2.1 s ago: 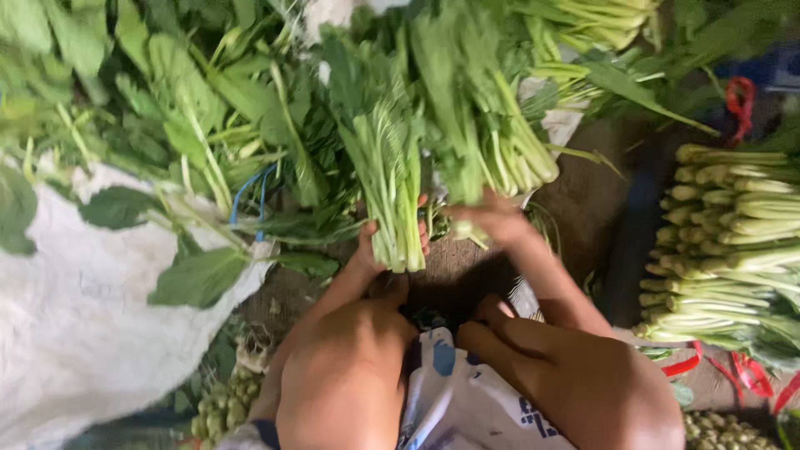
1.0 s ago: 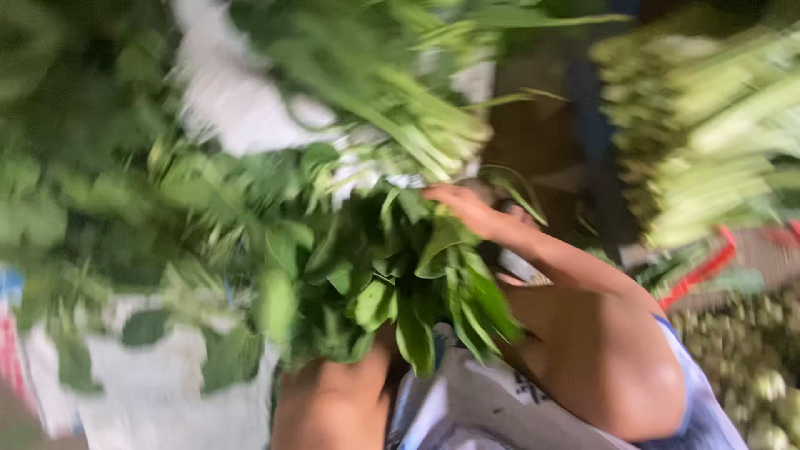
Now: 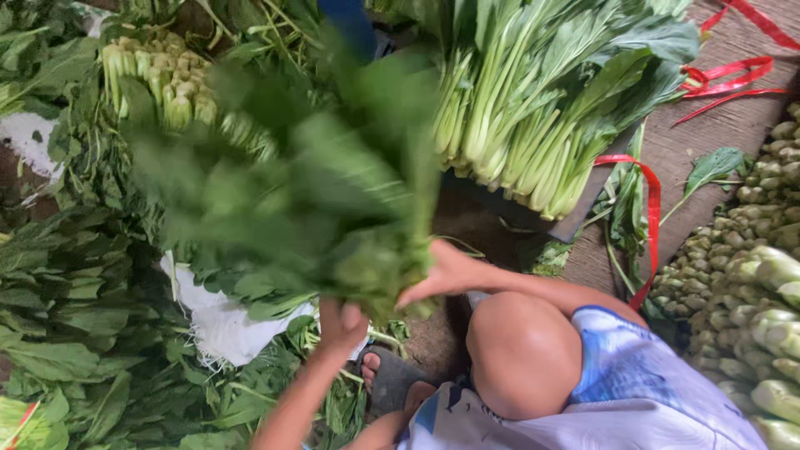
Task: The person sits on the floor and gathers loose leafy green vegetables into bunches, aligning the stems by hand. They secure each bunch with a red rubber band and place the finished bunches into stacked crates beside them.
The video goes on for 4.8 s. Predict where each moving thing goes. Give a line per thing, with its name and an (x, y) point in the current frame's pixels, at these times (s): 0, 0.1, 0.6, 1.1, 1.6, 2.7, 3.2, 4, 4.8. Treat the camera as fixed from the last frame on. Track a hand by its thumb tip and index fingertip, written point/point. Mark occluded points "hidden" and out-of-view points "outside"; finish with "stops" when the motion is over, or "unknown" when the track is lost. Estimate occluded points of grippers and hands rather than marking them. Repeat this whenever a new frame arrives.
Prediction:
bunch of leafy greens with pale stems: (325, 194) (419, 132) (608, 50) (607, 70) (555, 159) stops
bunch of leafy greens with pale stems: (269, 294) (269, 294) (269, 294) (269, 294) (269, 294) (262, 267) (245, 278) (248, 279) (285, 317)
left hand: (367, 295)/(365, 279) (388, 257)/(392, 239) (562, 109)/(514, 110) (545, 127)/(539, 83) (432, 201)/(426, 167) (355, 263)/(370, 260) (353, 284)/(370, 276) (375, 264)/(375, 240) (353, 328)/(355, 296)
right hand: (407, 304)/(394, 275) (439, 276)/(430, 245) (572, 143)/(570, 130) (569, 150)/(615, 138) (614, 125)/(632, 105) (343, 242)/(340, 208) (340, 253)/(328, 229) (375, 270)/(356, 247) (381, 270)/(378, 264)

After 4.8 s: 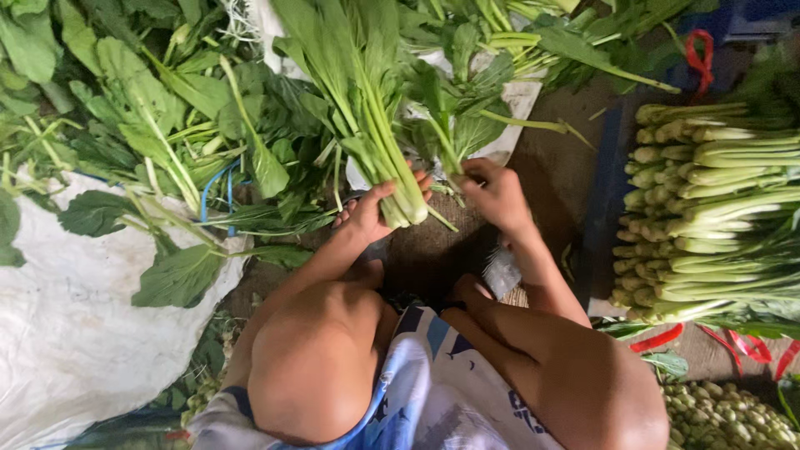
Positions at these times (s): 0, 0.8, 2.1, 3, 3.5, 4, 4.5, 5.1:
bunch of leafy greens with pale stems: (362, 112) (379, 127) outside (784, 281) (759, 249) stops
left hand: (389, 190)/(411, 164) (363, 196)/(382, 189) (417, 197)/(420, 215) (397, 208)/(402, 220) (391, 198)/(396, 208) (385, 117)/(447, 69) (322, 130)/(416, 51) (384, 154)/(429, 85)
right hand: (462, 181)/(462, 172) (425, 238)/(416, 199) outside (738, 266)/(736, 236) (698, 257)/(695, 202) (478, 240)/(500, 201) (454, 262)/(438, 202) (421, 213)/(408, 166)

